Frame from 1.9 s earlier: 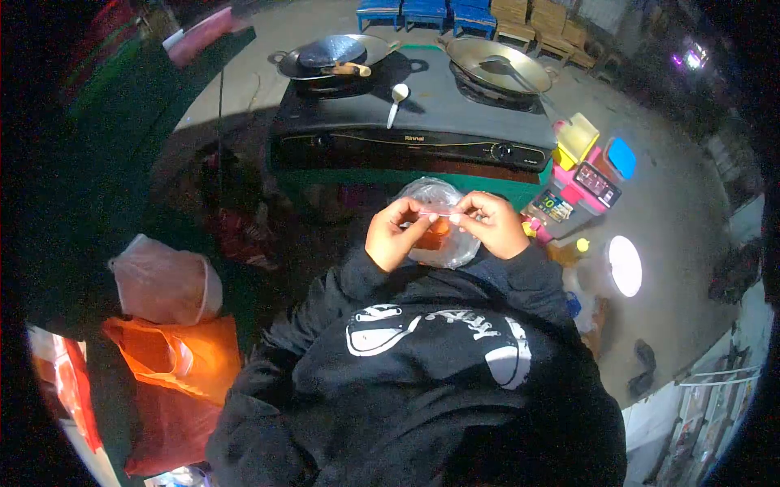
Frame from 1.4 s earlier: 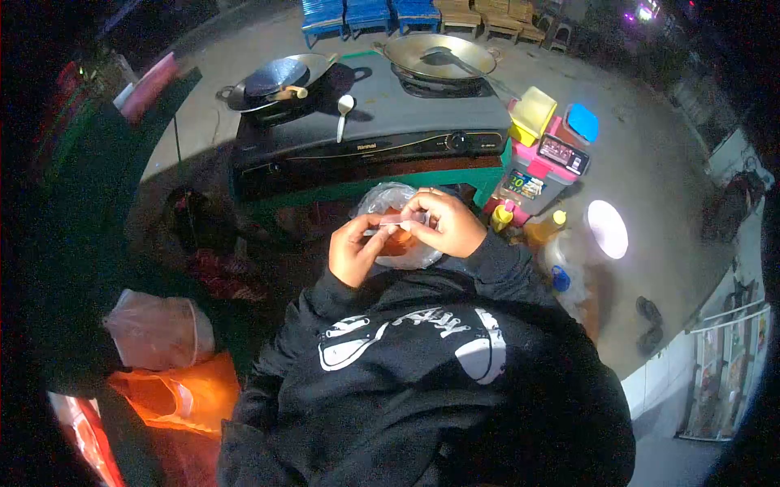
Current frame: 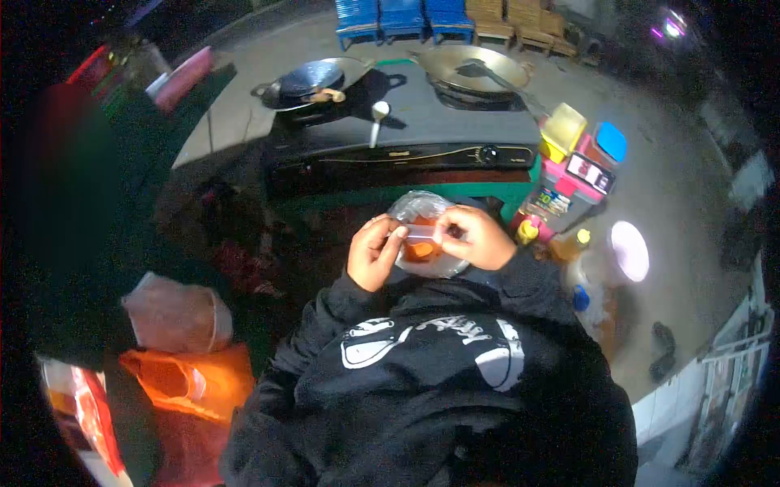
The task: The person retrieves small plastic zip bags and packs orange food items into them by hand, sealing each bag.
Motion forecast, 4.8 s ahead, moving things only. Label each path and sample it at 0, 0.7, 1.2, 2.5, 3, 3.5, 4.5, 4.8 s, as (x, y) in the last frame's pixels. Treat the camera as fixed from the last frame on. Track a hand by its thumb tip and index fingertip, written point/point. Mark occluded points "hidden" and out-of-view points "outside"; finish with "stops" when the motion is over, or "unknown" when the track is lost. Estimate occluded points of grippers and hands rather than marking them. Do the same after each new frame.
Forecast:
small zip bag filled with orange food: (420, 241) (180, 301) hidden hidden hidden hidden hidden hidden
orange fabric bag: (193, 381) (193, 381) (193, 381) (208, 338) (358, 267) (399, 268) (381, 264) (376, 267)
left hand: (403, 231)/(400, 237) (204, 323)/(184, 297) unknown
right hand: (437, 241)/(440, 236) (408, 263)/(413, 255) (404, 259)/(412, 261) (403, 257)/(407, 256) (386, 245)/(369, 232) (446, 252)/(424, 240) (402, 305)/(400, 289) (349, 286)/(332, 258)

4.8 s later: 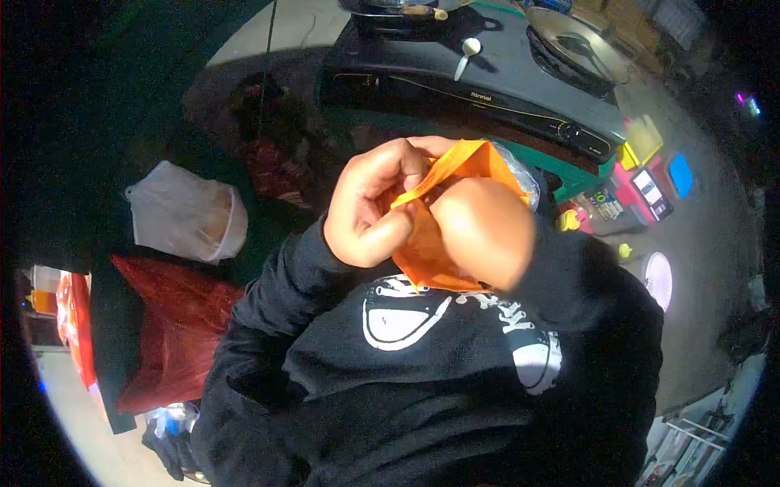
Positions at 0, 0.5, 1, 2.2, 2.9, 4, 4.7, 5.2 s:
orange fabric bag: (441, 209) (441, 194) (443, 206) (456, 224) (438, 224) (445, 221) (397, 188) (198, 292)
bunch of empty clear zip bags: hidden (442, 198) (483, 169) (474, 165) (463, 173) (449, 146) (556, 134) (539, 161)
left hand: (405, 211)/(407, 190) (391, 189)/(391, 166) (405, 181)/(416, 143) (436, 207)/(427, 199) (416, 188)/(423, 188) (423, 185)/(420, 170) (335, 170)/(336, 123) (120, 258)/(118, 247)
right hand: (417, 225)/(406, 185) (457, 187)/(457, 178) (508, 161)/(491, 169) (510, 184)/(521, 148) (498, 209)/(486, 176) (493, 209)/(489, 164) (552, 169)/(555, 157) (548, 181)/(547, 169)

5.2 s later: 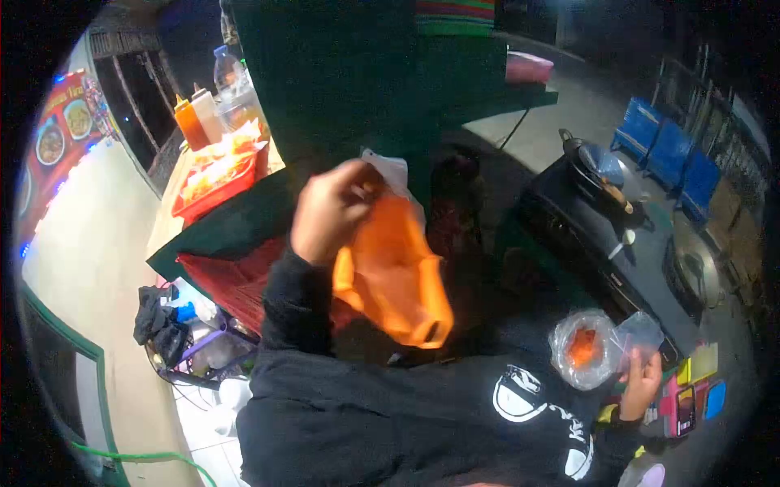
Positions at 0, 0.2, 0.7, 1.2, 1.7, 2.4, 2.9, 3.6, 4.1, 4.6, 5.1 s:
orange fabric bag: (390, 270) (348, 258) (346, 262) (387, 268) stops
bunch of empty clear zip bags: (636, 337) (633, 335) (625, 338) (591, 339) (603, 317) (595, 293) (593, 296) (608, 300) (608, 301) (620, 321) (625, 327)
left hand: (372, 194)/(378, 186) (304, 165)/(302, 159) (306, 197)/(299, 183) (549, 360)/(562, 328) (582, 320)/(582, 323) (580, 292)/(580, 289) (579, 296)/(579, 292) (593, 299)/(592, 297) (594, 299)/(591, 299) (603, 321)/(602, 320) (604, 332)/(605, 333)
right hand: (635, 351)/(637, 345) (633, 353)/(634, 347) (622, 357)/(624, 353) (571, 359)/(579, 353) (680, 387)/(685, 390) (663, 416)/(679, 418) (660, 407)/(663, 414) (667, 425)/(673, 430) (665, 424)/(672, 437) (664, 365)/(662, 364) (613, 342)/(611, 339)

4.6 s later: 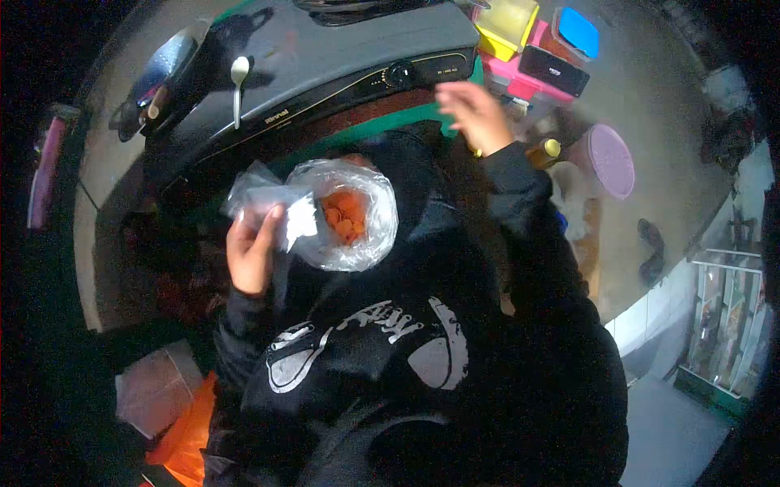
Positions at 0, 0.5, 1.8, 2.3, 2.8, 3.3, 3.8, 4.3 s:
bunch of empty clear zip bags: (273, 205) (301, 180) (291, 77) stops
single small clear zip bag: hidden hidden (377, 154) (323, 230) (319, 234) (287, 252) (311, 245) (318, 265)
left hand: (277, 212)/(278, 206) (286, 226)/(296, 213) (287, 102)/(260, 87) (310, 243)/(308, 237) (291, 254)/(296, 257) (273, 247)/(272, 253) (321, 257)/(314, 262) (317, 269)/(301, 245)
right hand: (440, 95)/(440, 92) (310, 213)/(311, 203) (384, 175)/(374, 161) (328, 233)/(325, 212) (343, 216)/(345, 200) (407, 208)/(437, 194) (325, 267)/(328, 250) (336, 251)/(339, 242)

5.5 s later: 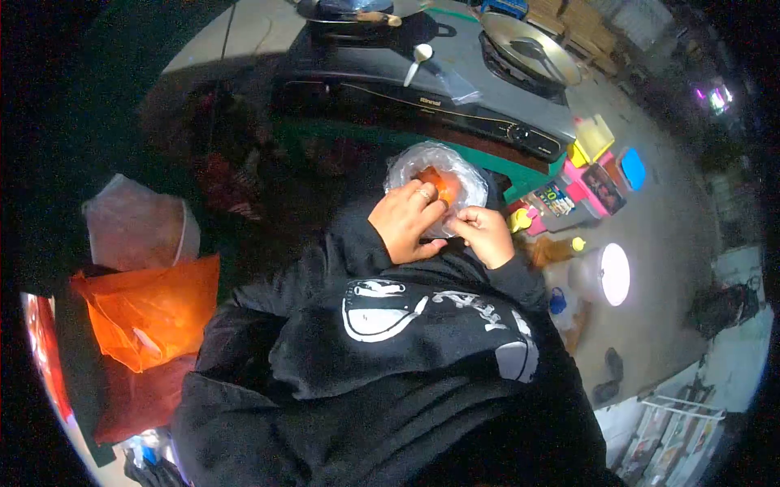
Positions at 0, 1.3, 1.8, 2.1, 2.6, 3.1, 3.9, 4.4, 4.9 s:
single small clear zip bag: (441, 228) (371, 188) (368, 187) (369, 186) (401, 187) (404, 180) (414, 202) (434, 201) (436, 203)
large clear plastic bag of orange food: (436, 186) (459, 194) (456, 193) (441, 177) (443, 179) (427, 177) (446, 184) stops
left hand: (438, 240)/(444, 207) (400, 205)/(358, 160) (400, 206)/(354, 160) (400, 203)/(355, 155) (420, 208)/(403, 167) (416, 185)/(412, 164) (411, 213)/(416, 180) (435, 227)/(436, 180) (439, 229)/(448, 182)
right hand: (448, 224)/(446, 225) (429, 205)/(431, 187) (422, 174)/(435, 140) (411, 172)/(411, 141) (421, 184)/(421, 173) (413, 200)/(410, 197) (434, 194)/(440, 190) (415, 192)/(420, 185) (416, 194)/(421, 187)

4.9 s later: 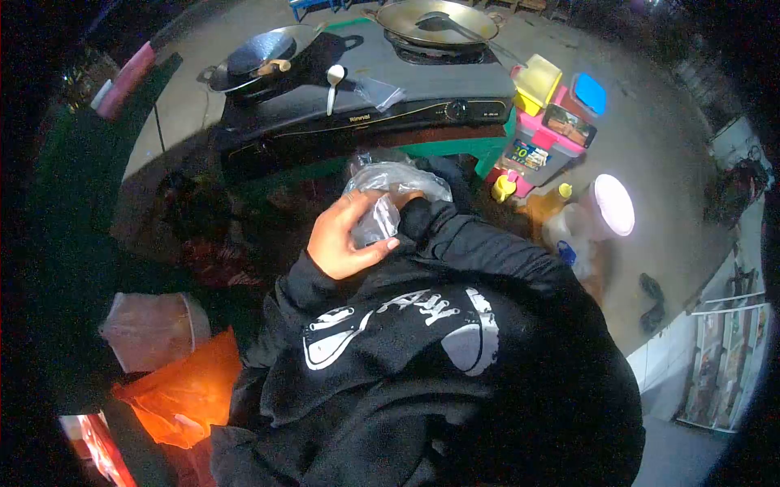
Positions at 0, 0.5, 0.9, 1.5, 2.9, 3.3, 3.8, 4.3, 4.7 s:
single small clear zip bag: (378, 222) (365, 216) (368, 220) (364, 221) (327, 202) (331, 201) (339, 206) (357, 207) (409, 206)
large clear plastic bag of orange food: (396, 190) (399, 200) (400, 200) (400, 199) (394, 203) (396, 204) (399, 202) (398, 209) (398, 209)
handful of orange food pieces: hidden hidden hidden hidden hidden hidden hidden (421, 209) (432, 185)
left hand: (390, 244)/(382, 197) (374, 229)/(371, 200) (390, 247)/(368, 210) (378, 242)/(363, 211) (339, 208)/(331, 188) (339, 205)/(334, 189) (350, 212)/(342, 195) (366, 215)/(353, 188) (416, 221)/(399, 197)
right hand: (378, 210)/(381, 201) (378, 210)/(380, 200) (384, 214)/(385, 204) (386, 210)/(389, 201) (390, 211)/(385, 206) (392, 218)/(393, 216) (388, 215)/(390, 213) (418, 222)/(416, 202) (428, 200)/(422, 181)

